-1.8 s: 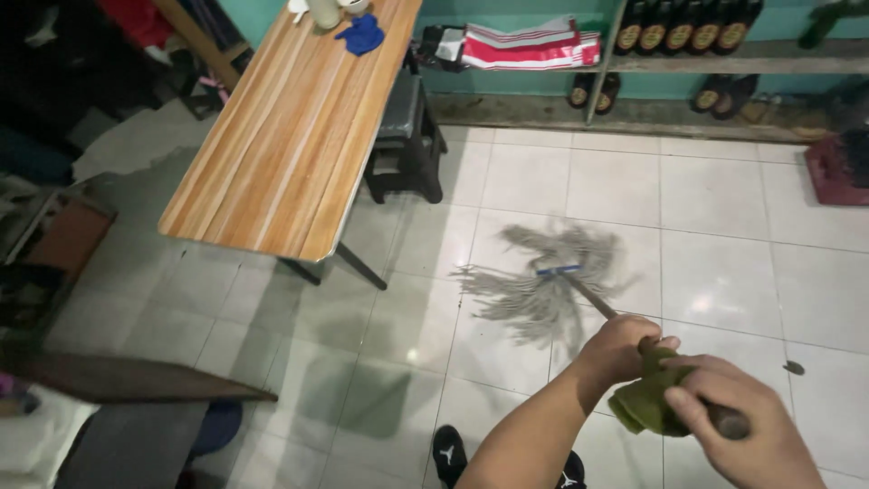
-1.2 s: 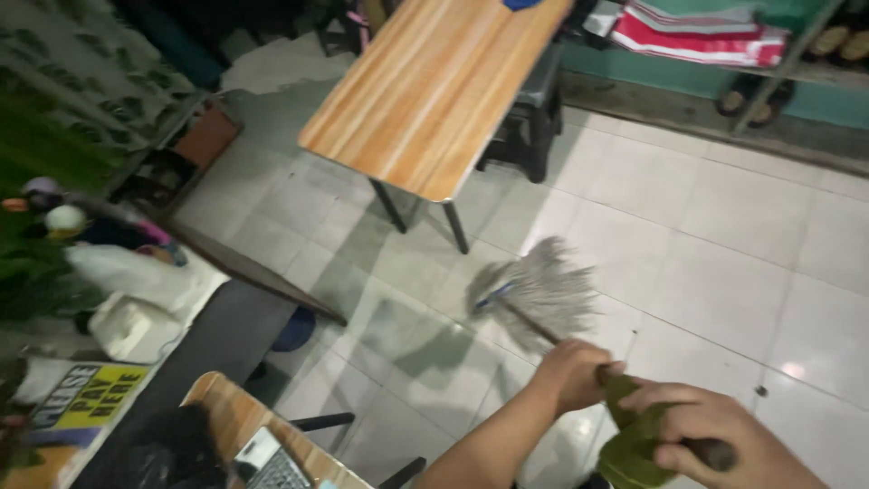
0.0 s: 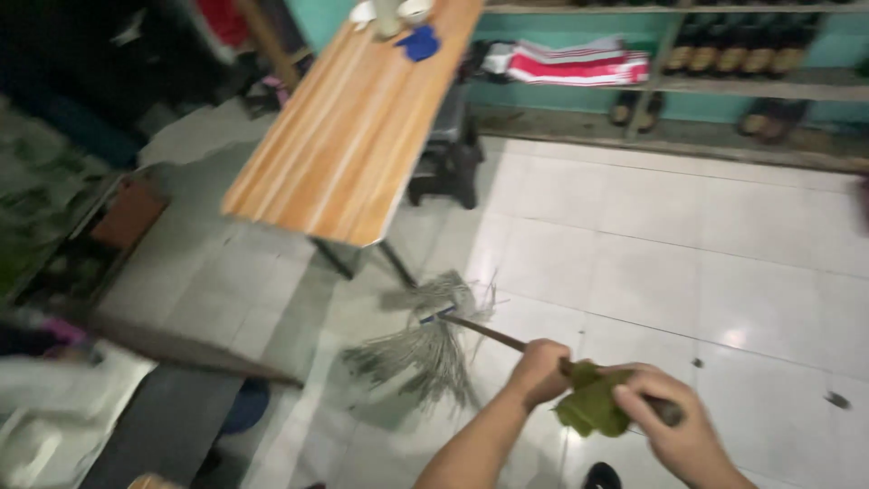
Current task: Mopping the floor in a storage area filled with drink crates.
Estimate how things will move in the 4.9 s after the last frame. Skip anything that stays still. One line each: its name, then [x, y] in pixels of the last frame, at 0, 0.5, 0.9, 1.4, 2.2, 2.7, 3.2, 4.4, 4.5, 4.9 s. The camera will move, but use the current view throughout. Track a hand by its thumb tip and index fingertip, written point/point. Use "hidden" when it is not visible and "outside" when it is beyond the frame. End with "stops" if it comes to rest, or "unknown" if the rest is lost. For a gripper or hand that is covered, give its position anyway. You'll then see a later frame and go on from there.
string mop with wooden handle and green cloth: [441, 316] [599, 290] [528, 260] [437, 207] [513, 196] [593, 190] [558, 136] [527, 131] [534, 119] [560, 99]
left hand: [589, 366]/[563, 380] [762, 426]/[740, 431] [646, 348]/[631, 364] [521, 270]/[509, 281] [634, 277]/[615, 286] [717, 272]/[701, 272] [648, 181]/[639, 193] [607, 193]/[596, 197] [619, 194]/[614, 200] [614, 177]/[603, 181]
right hand: [620, 397]/[621, 418] outside [687, 403]/[697, 415] [529, 293]/[533, 298] [655, 294]/[658, 305] [792, 286]/[796, 303] [687, 186]/[692, 198] [638, 188]/[643, 193] [648, 208]/[651, 212] [625, 177]/[628, 181]

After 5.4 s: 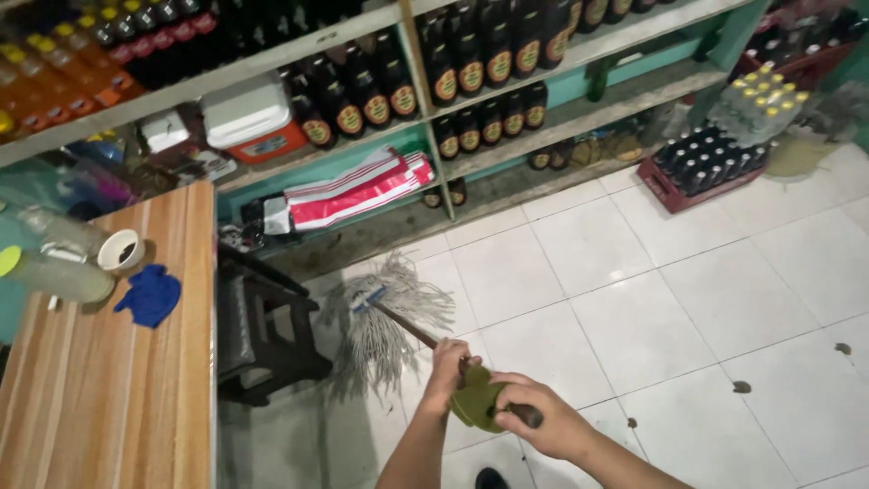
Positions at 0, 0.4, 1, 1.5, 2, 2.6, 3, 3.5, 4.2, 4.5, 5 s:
string mop with wooden handle and green cloth: [373, 302] [524, 256] [818, 170] [856, 181] outside [865, 354] outside outside outside outside outside
left hand: [471, 352]/[472, 354] [609, 306]/[611, 301] [830, 303]/[817, 259] [719, 319]/[695, 302] [728, 373]/[706, 344] outside/[825, 488] outside outside [854, 344]/[823, 323] [845, 326]/[811, 306] [844, 321]/[807, 303]
right hand: [497, 420]/[500, 418] [677, 355]/[679, 359] outside outside outside outside outside outside outside outside outside

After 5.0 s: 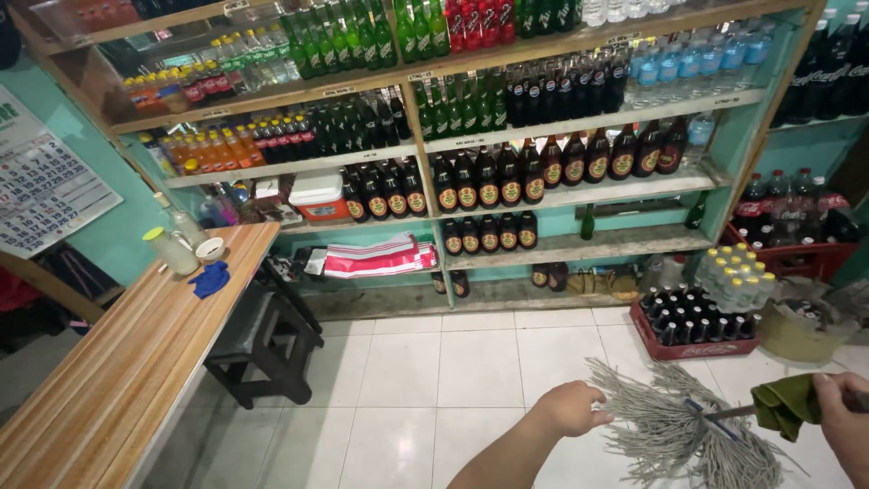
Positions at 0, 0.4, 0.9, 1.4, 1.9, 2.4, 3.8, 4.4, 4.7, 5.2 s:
string mop with wooden handle and green cloth: [711, 417] [711, 417] [714, 422] [605, 408] [467, 357] [288, 397] [617, 305] [450, 311] [377, 327] [404, 333]
left hand: [608, 417]/[601, 404] [608, 418]/[601, 405] [611, 418]/[601, 408] [657, 437]/[662, 450] [533, 437]/[522, 444] [378, 456]/[363, 460] [666, 398]/[647, 392] [506, 378]/[493, 383] [413, 393]/[409, 393] [460, 408]/[446, 404]
right hand: [826, 372]/[823, 401] [826, 377]/[823, 403] [770, 389]/[770, 400] [649, 479]/[659, 486] outside/[533, 487] [373, 486]/[385, 476] [637, 423]/[652, 426] [501, 386]/[521, 382] [411, 418]/[416, 414] [437, 406]/[452, 406]

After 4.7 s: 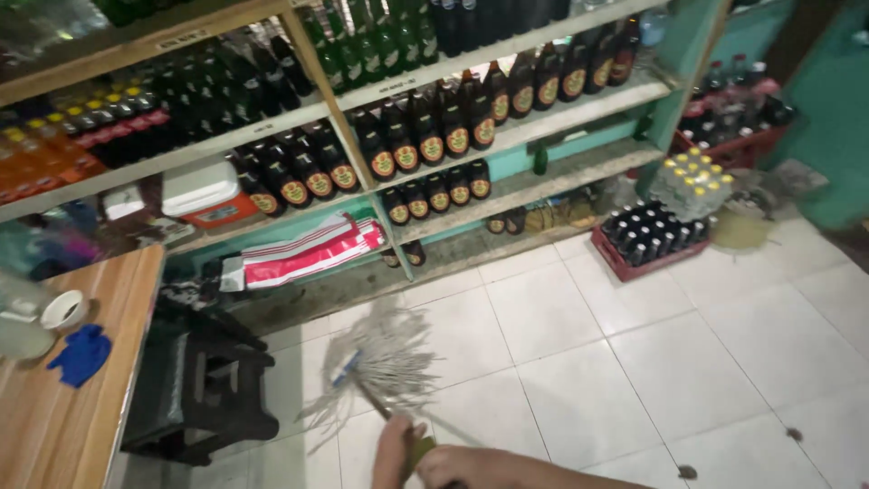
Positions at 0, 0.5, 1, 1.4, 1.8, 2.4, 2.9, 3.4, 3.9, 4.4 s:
string mop with wooden handle and green cloth: [350, 369] [393, 375] [721, 343] outside outside outside outside outside outside [783, 462]
left hand: [414, 423]/[410, 426] [476, 425]/[458, 426] [800, 470]/[764, 460] outside outside/[865, 459] outside outside outside outside outside
right hand: outside/[449, 488] outside outside outside outside outside outside outside outside outside

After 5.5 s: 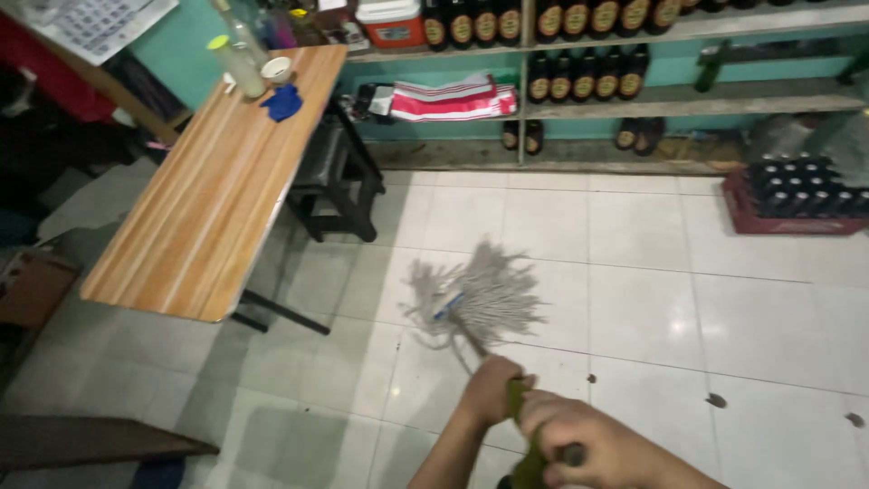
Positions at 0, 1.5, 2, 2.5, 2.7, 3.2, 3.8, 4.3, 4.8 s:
string mop with wooden handle and green cloth: [451, 310] outside outside outside outside outside outside outside outside
left hand: [535, 381]/[514, 393] outside outside outside outside outside outside outside outside
right hand: [539, 486]/[564, 462] outside outside outside outside outside outside outside outside

